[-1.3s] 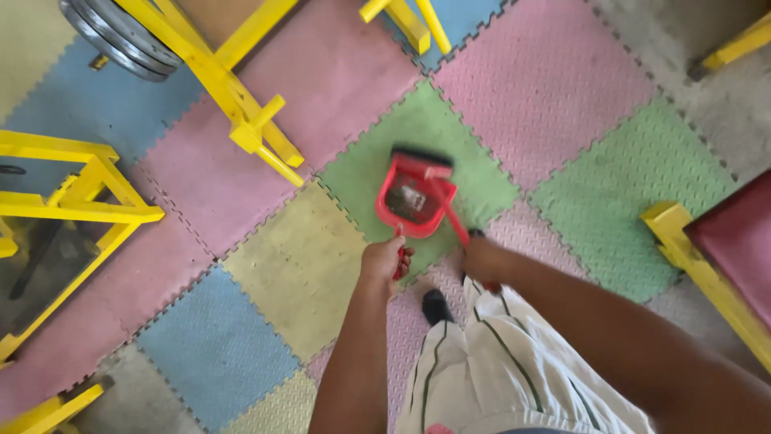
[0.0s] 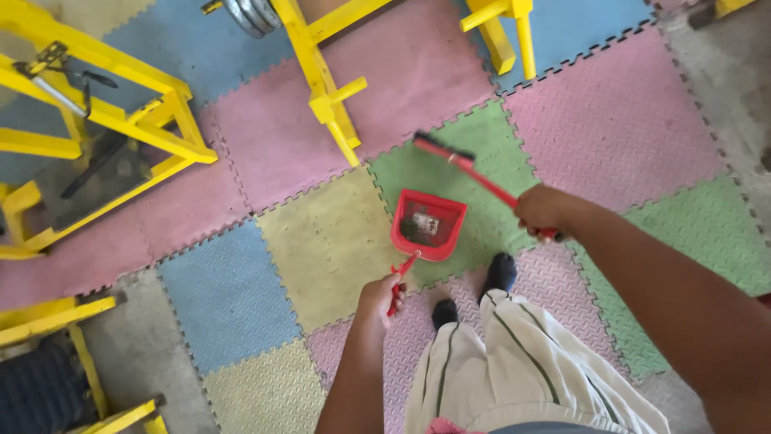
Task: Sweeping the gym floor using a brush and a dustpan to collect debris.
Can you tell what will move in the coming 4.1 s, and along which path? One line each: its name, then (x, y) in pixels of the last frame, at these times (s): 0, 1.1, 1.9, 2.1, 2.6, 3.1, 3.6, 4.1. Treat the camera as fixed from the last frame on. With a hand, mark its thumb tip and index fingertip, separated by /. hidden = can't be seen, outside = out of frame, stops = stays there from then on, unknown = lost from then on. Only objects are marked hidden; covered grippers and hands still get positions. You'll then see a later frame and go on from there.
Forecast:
red long-handled dustpan: (426, 227) (380, 233) (336, 236) (332, 233) (296, 233) (291, 241) (282, 239) (258, 237)
red broom with black bristles: (472, 174) (435, 164) (368, 227) (347, 204) (302, 181) (303, 233) (255, 194) (287, 154)
left hand: (396, 274)/(400, 283) (366, 278)/(374, 285) (341, 261)/(347, 269) (328, 269)/(337, 279) (311, 264)/(322, 273) (308, 253)/(313, 256) (297, 272)/(304, 276) (269, 256)/(280, 258)
right hand: (515, 214)/(518, 225) (491, 208)/(490, 209) (431, 272)/(430, 268) (401, 242)/(407, 240) (348, 218)/(350, 222) (352, 257)/(351, 261) (322, 219)/(325, 217) (343, 188)/(353, 183)

